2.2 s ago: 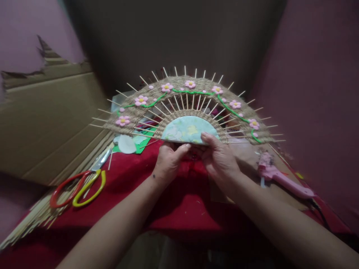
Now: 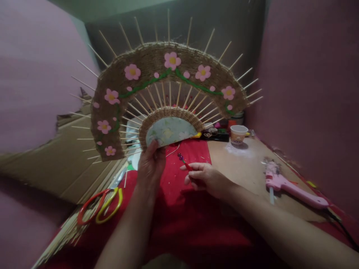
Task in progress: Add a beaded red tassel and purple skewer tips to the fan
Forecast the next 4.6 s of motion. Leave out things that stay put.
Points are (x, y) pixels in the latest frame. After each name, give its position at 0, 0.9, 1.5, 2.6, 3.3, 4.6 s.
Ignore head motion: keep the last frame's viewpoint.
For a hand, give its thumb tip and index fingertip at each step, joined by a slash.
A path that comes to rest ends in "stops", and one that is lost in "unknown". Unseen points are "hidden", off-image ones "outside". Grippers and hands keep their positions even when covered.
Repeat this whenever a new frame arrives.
woven fan with pink flowers: (167, 99) (171, 101) (169, 98) (150, 89) (143, 67) (160, 75)
beaded red tassel: (188, 167) (195, 167) (194, 168) (184, 161) (162, 162) (162, 173)
left hand: (157, 138)/(151, 134) (159, 141)/(155, 135) (157, 139)/(152, 133) (141, 138)/(138, 133) (135, 121)/(130, 117) (149, 125)/(146, 121)
right hand: (188, 174)/(182, 168) (195, 161)/(196, 163) (196, 164)/(196, 164) (200, 160)/(201, 167) (178, 223)/(182, 229) outside/(152, 250)

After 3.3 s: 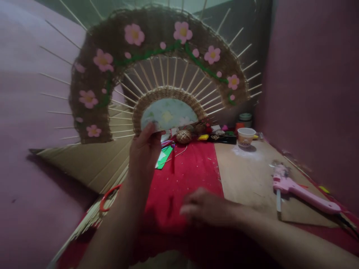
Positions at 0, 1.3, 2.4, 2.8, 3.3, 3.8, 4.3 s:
woven fan with pink flowers: (160, 79) (174, 85) (209, 107) (222, 100) (213, 99) (202, 115) (201, 119)
beaded red tassel: (173, 159) (173, 168) (205, 162) (203, 160) (208, 158) (208, 170) (207, 169)
left hand: (152, 123)/(148, 119) (163, 127)/(161, 123) (210, 162)/(215, 159) (206, 171)/(209, 175) (193, 160)/(193, 163) (193, 157)/(193, 157) (190, 150)/(193, 151)
right hand: (187, 213)/(190, 218) (163, 253)/(163, 236) (217, 138)/(221, 129) (231, 132)/(236, 125) (230, 134)/(232, 124) (218, 142)/(213, 138) (213, 146)/(207, 145)

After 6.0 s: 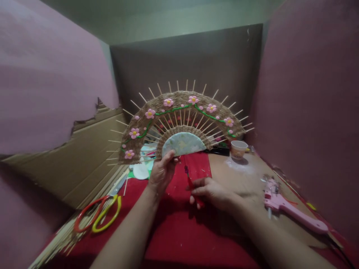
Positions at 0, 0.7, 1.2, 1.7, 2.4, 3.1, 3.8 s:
woven fan with pink flowers: (181, 123) (175, 120) (176, 115) (177, 116) (181, 119) (184, 122) (186, 149)
beaded red tassel: (191, 185) (183, 180) (184, 181) (185, 181) (189, 182) (187, 185) (191, 219)
left hand: (174, 152)/(172, 148) (170, 150)/(167, 146) (169, 149)/(165, 144) (170, 150)/(167, 147) (172, 152)/(170, 149) (174, 154)/(172, 150) (176, 174)/(175, 173)
right hand: (192, 195)/(189, 194) (190, 225)/(193, 229) (194, 218)/(195, 220) (191, 204)/(195, 207) (199, 173)/(200, 169) (215, 157)/(215, 151) (191, 218)/(188, 217)

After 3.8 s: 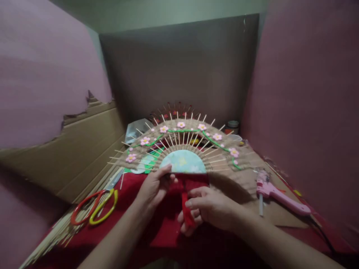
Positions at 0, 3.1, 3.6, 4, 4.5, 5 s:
woven fan with pink flowers: (181, 143) (183, 173) stops
beaded red tassel: (187, 209) (203, 197) stops
left hand: (172, 167)/(171, 166) (145, 149)/(144, 147) (145, 154)/(144, 151) (143, 152)/(142, 149) (140, 154)/(138, 151) (137, 154)/(134, 151)

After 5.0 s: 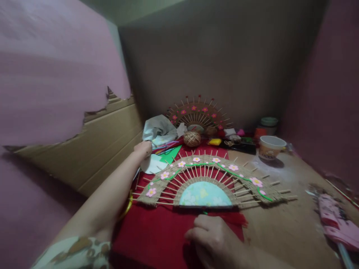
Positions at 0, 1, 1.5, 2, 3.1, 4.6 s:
purple pipe cleaner: hidden hidden hidden hidden (154, 163) (193, 188)
left hand: (153, 151)/(151, 148) (152, 150)/(150, 147) (167, 146)/(166, 142) (159, 145)/(158, 144) (143, 109)/(147, 107) (219, 174)/(217, 185)
right hand: (199, 240)/(187, 244) (199, 243)/(186, 248) (198, 232)/(188, 237) (181, 191)/(176, 195) (173, 147)/(174, 150) (236, 165)/(231, 163)

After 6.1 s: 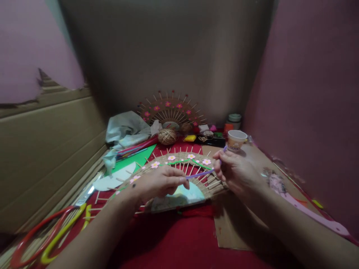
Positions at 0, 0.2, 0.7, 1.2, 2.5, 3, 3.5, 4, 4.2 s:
woven fan with pink flowers: (175, 179) (175, 179) (175, 179) (175, 179) (175, 179) (173, 172) (177, 167) (186, 167) (186, 167)
purple pipe cleaner: (192, 176) (192, 172) (187, 158) (182, 149) (172, 147) (202, 137) (188, 138) (249, 150) (249, 150)
left hand: (188, 179)/(188, 190) (185, 177)/(182, 187) (165, 165)/(165, 171) (154, 157)/(152, 164) (206, 146)/(206, 149) (199, 138)/(199, 141) (230, 142)/(231, 146) (246, 147)/(245, 150) (249, 148)/(246, 150)
right hand: (217, 151)/(216, 155) (222, 150)/(221, 151) (228, 147)/(225, 146) (220, 148)/(221, 148) (268, 181)/(272, 179) (250, 166)/(254, 165) (251, 150)/(250, 149) (254, 155)/(256, 153) (254, 154)/(257, 152)

